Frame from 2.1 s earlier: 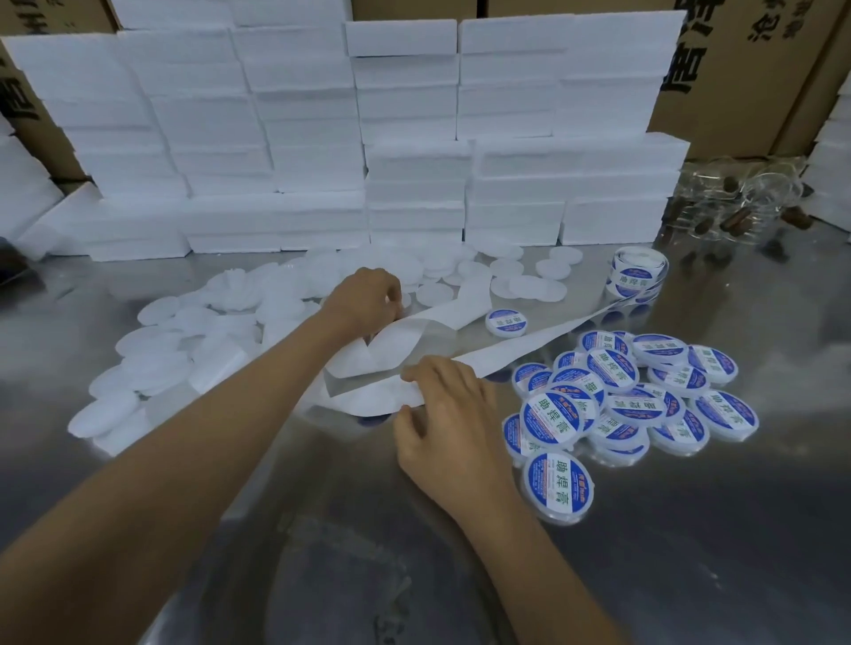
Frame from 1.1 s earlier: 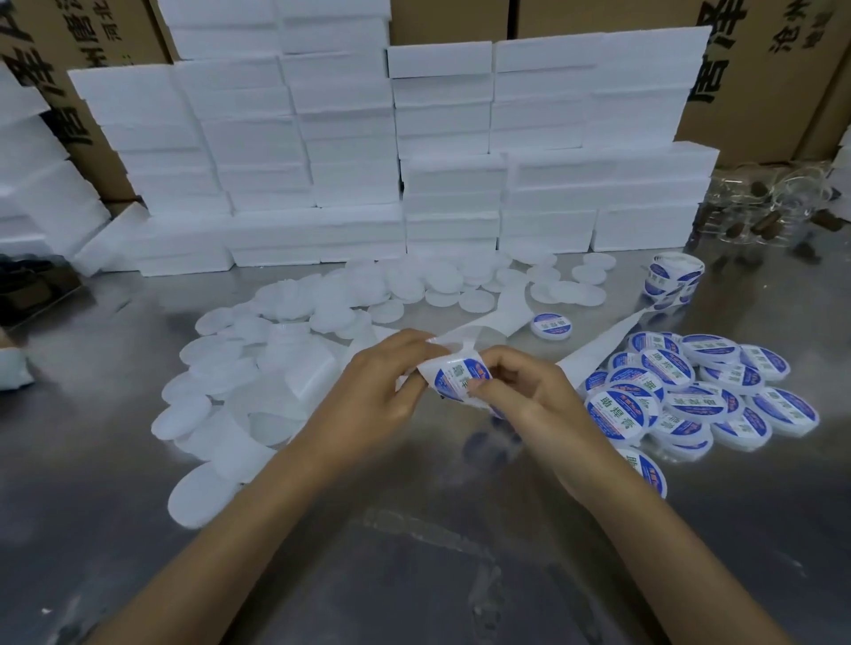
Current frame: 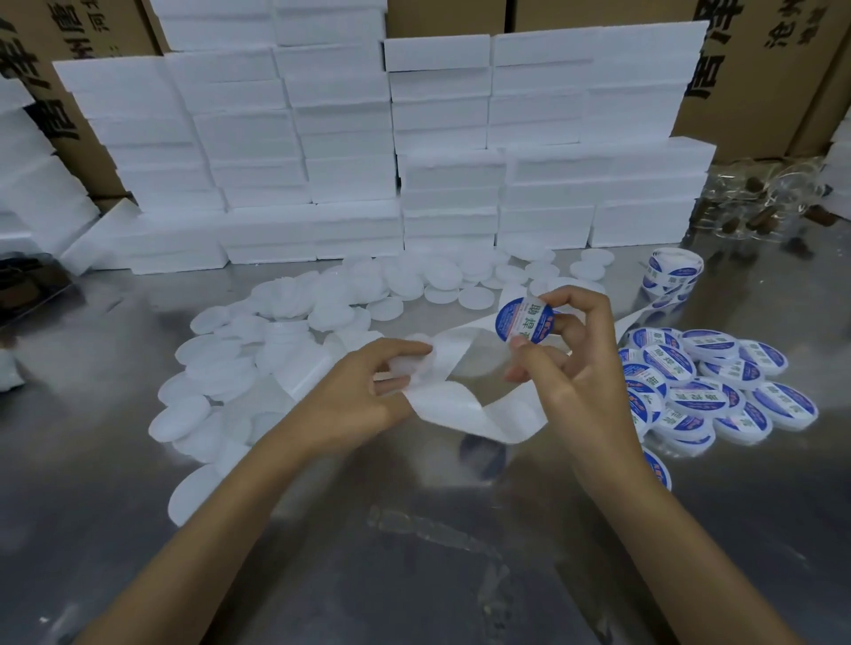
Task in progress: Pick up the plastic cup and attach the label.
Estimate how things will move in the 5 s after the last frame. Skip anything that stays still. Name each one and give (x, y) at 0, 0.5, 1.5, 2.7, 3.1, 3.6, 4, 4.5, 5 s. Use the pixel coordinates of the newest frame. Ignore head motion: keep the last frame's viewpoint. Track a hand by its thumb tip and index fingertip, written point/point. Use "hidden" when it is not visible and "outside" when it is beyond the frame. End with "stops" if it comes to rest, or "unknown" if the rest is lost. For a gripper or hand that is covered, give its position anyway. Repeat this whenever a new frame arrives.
round translucent plastic cup: (407, 359) (445, 337) (471, 354) (480, 376) (503, 351) (667, 370) (665, 371) stops
round translucent plastic cup: hidden hidden hidden hidden hidden hidden (479, 298) (474, 264) (489, 347)
round blue and white label: (525, 321) (483, 353) (472, 354) (480, 376) (503, 351) (667, 368) (665, 369) stops
left hand: (417, 395)/(434, 352) (427, 339)/(432, 293) (447, 352)/(462, 320) (484, 388)/(480, 340) (438, 353)/(456, 329) (440, 300)/(469, 298) (470, 308)/(471, 296) (468, 249)/(465, 261) (497, 338)/(499, 303)
right hand: (516, 339)/(542, 302) (476, 351)/(495, 331) (464, 357)/(525, 302) (502, 341)/(528, 413) (518, 339)/(535, 377) (679, 352)/(690, 393) (616, 341)/(635, 377) (585, 341)/(599, 377) (514, 335)/(513, 334)

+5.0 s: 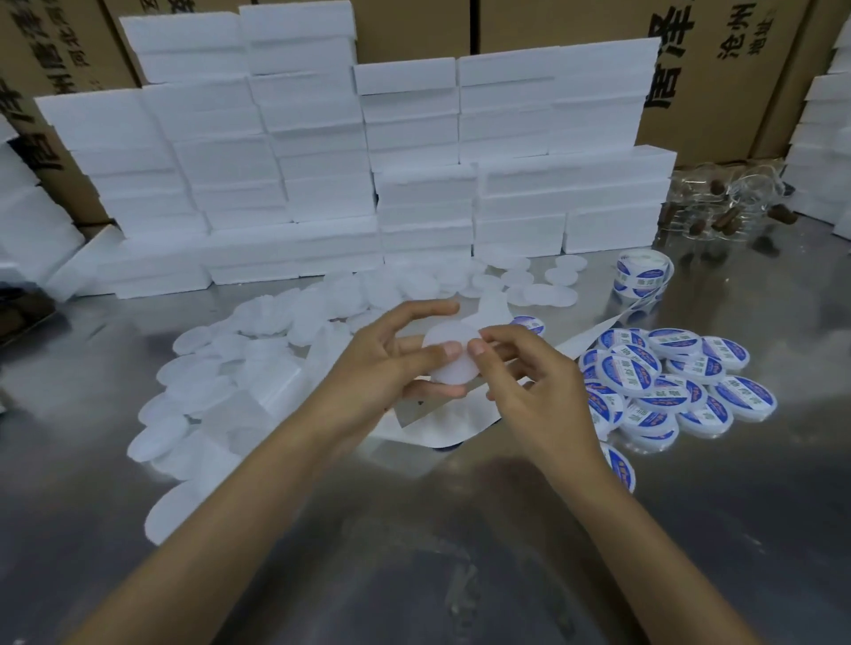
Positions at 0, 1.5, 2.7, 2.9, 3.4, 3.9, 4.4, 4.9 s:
round translucent plastic cup: (452, 354) (387, 370) (406, 361) (424, 366) (432, 367) (427, 356) (448, 370) (449, 386)
label roll with white backing strip: (452, 423) (441, 414) (414, 456) stops
round blue and white label: hidden (430, 414) (442, 360) (439, 363) (437, 367) (428, 356) (450, 370) (449, 386)
left hand: (459, 345)/(461, 311) (421, 397)/(403, 341) (381, 325)/(423, 325) (385, 327)/(440, 326) (407, 335)/(450, 326) (401, 334)/(437, 320) (429, 345)/(468, 333) (456, 401)/(469, 346)
right hand: (476, 340)/(474, 340) (433, 416)/(418, 409) (446, 362)/(454, 341) (437, 365)/(450, 343) (437, 371)/(445, 347) (424, 375)/(443, 317) (436, 364)/(464, 368) (477, 344)/(470, 403)

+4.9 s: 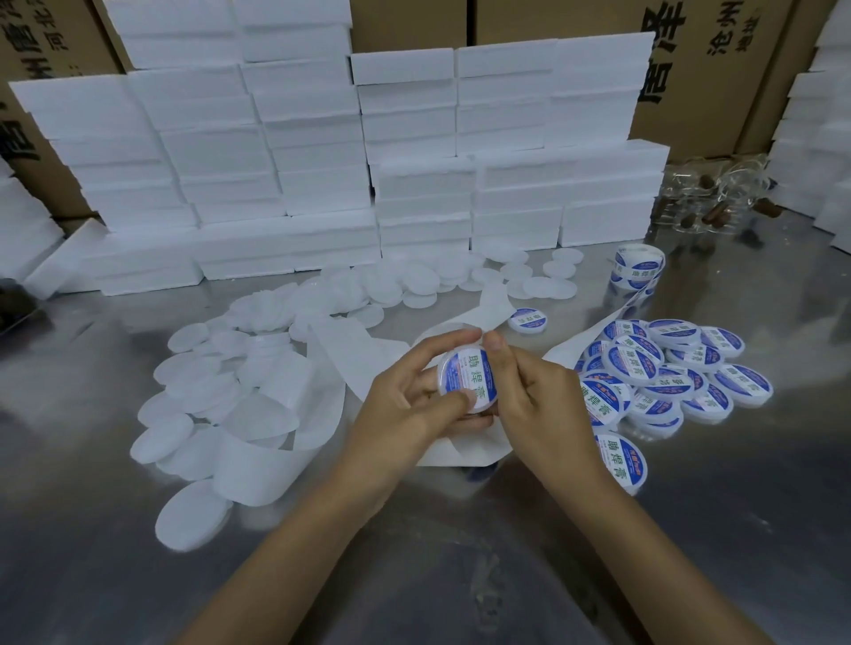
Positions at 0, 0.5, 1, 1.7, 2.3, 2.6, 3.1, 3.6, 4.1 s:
round translucent plastic cup: (469, 379) (432, 380) (620, 323) hidden hidden hidden (629, 353) stops
round translucent plastic cup: hidden hidden hidden (572, 271) (540, 261) (477, 264) (355, 338) (371, 350) (382, 368)
label roll with white backing strip: (476, 448) (476, 448) (476, 448) (476, 448) (476, 448) (476, 448) (457, 391) (437, 387) (460, 392)
round blue and white label: (469, 379) (432, 380) (620, 323) hidden hidden hidden (629, 352) stops
left hand: (473, 394)/(485, 339) (420, 338)/(445, 345) (446, 369)/(449, 327) (422, 333)/(445, 323) (418, 345)/(441, 332) (433, 289)/(428, 274) (366, 329)/(375, 307) (405, 355)/(391, 318) (411, 384)/(399, 343)
right hand: (493, 337)/(487, 396) (433, 377)/(440, 430) (609, 326)/(570, 332) (568, 284)/(566, 269) (555, 256)/(550, 257) (500, 248)/(488, 254) (449, 417)/(437, 383) (439, 386)/(422, 385) (435, 389)/(417, 362)

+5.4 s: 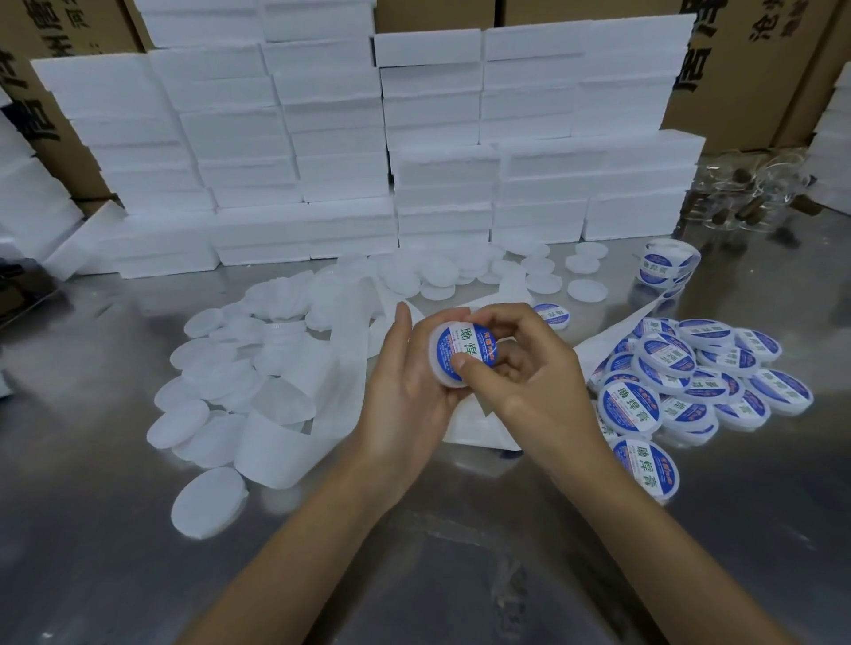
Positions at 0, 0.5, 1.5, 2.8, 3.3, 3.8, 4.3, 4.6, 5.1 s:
round translucent plastic cup: (459, 354) (453, 353) (471, 374) hidden (666, 360) stops
round translucent plastic cup: hidden hidden hidden hidden hidden (436, 274) (436, 249) (421, 309) (398, 335)
label roll with white backing strip: (481, 428) (481, 428) (481, 428) (481, 428) (481, 428) (481, 428) (481, 428) (481, 428) (495, 402)
round blue and white label: (467, 351) (456, 353) (471, 374) hidden (666, 359) stops
left hand: (405, 309)/(474, 315) (421, 322)/(471, 318) (482, 363)/(498, 343) (419, 342)/(438, 334) (386, 336)/(403, 324) (379, 333)/(395, 327) (372, 320)/(388, 316) (408, 299)/(412, 271) (403, 342)/(408, 301)
right hand: (453, 356)/(469, 325) (445, 362)/(457, 326) (496, 329)/(511, 406) (632, 334)/(617, 325) (486, 268)/(481, 273) (433, 278)/(440, 265) (438, 256)/(440, 235) (432, 341)/(425, 309) (483, 419)/(470, 390)

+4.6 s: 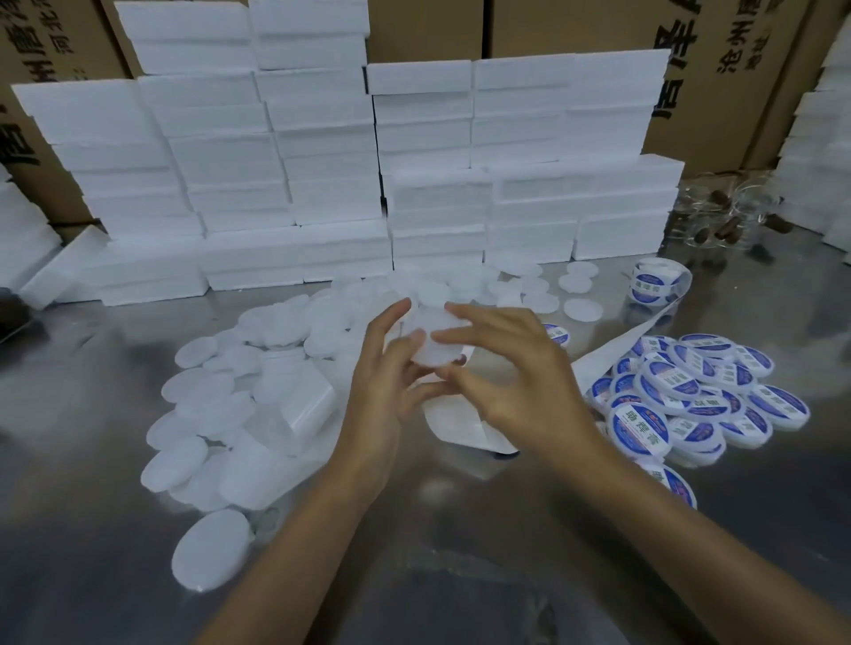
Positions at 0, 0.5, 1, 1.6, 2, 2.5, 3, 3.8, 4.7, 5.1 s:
round translucent plastic cup: (432, 336) (408, 363) (426, 378) (425, 388) (430, 389) (414, 385) (415, 358) (475, 370) (500, 385) (471, 383)
label roll with white backing strip: (492, 436) (507, 428) (498, 415) (518, 415) (525, 408) (523, 404) (625, 372) stops
round blue and white label: hidden hidden (492, 419) (489, 413) (495, 405) (488, 404) (492, 357) (482, 370) (500, 385) (471, 382)
left hand: (420, 328)/(420, 298) (413, 370)/(418, 328) (460, 395)/(443, 346) (455, 392)/(428, 349) (460, 395)/(440, 351) (444, 384)/(415, 343) (390, 321)/(419, 322) (430, 335)/(474, 331) (486, 371)/(512, 346) (480, 378)/(468, 344)
right hand: (444, 368)/(437, 337) (495, 445)/(479, 415) (477, 417)/(464, 407) (474, 414)/(472, 391) (485, 404)/(472, 387) (480, 403)/(480, 391) (487, 364)/(500, 339) (470, 371)/(486, 349) (499, 345)/(509, 395) (468, 382)/(462, 366)

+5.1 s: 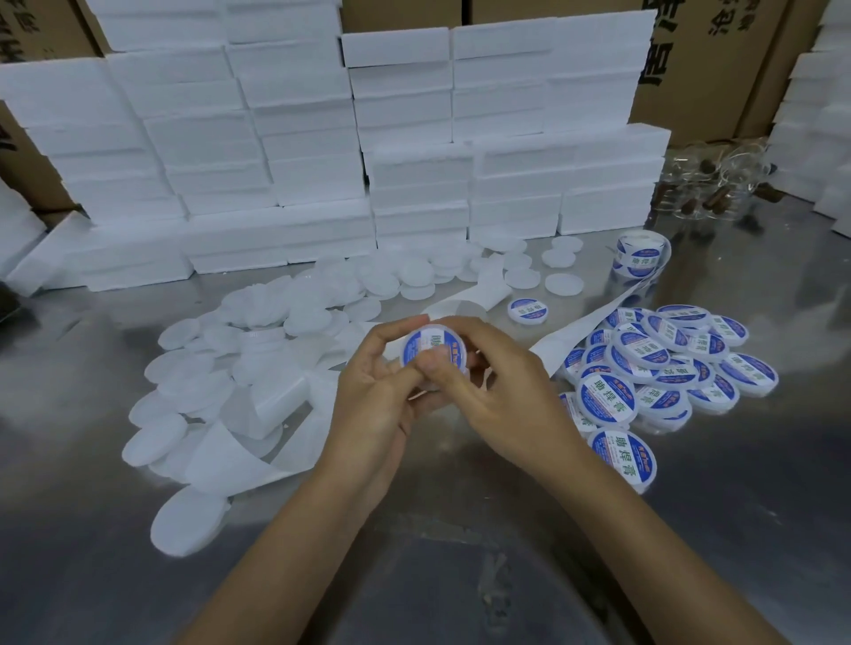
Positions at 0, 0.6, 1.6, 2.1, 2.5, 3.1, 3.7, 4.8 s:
round translucent plastic cup: (433, 355) (456, 350) hidden hidden hidden hidden hidden hidden
round translucent plastic cup: hidden hidden hidden (418, 268) (416, 247) (409, 312) (403, 351) (398, 367)
label roll with white backing strip: (556, 346) (556, 346) (556, 346) (556, 346) (556, 346) (556, 346) (471, 349) (455, 360)
round blue and white label: (433, 354) (456, 350) hidden hidden hidden hidden hidden hidden
left hand: (443, 349)/(432, 317) (460, 364)/(457, 314) (391, 349)/(403, 333) (386, 338)/(399, 328) (383, 337)/(397, 328) (403, 296)/(414, 263) (426, 346)/(433, 330) (413, 344)/(414, 333)
right hand: (426, 353)/(425, 338) (469, 323)/(447, 315) (504, 278)/(500, 278) (410, 276)/(426, 264) (407, 251)/(413, 252) (455, 279)/(446, 325) (482, 348)/(481, 367) (444, 364)/(428, 350)

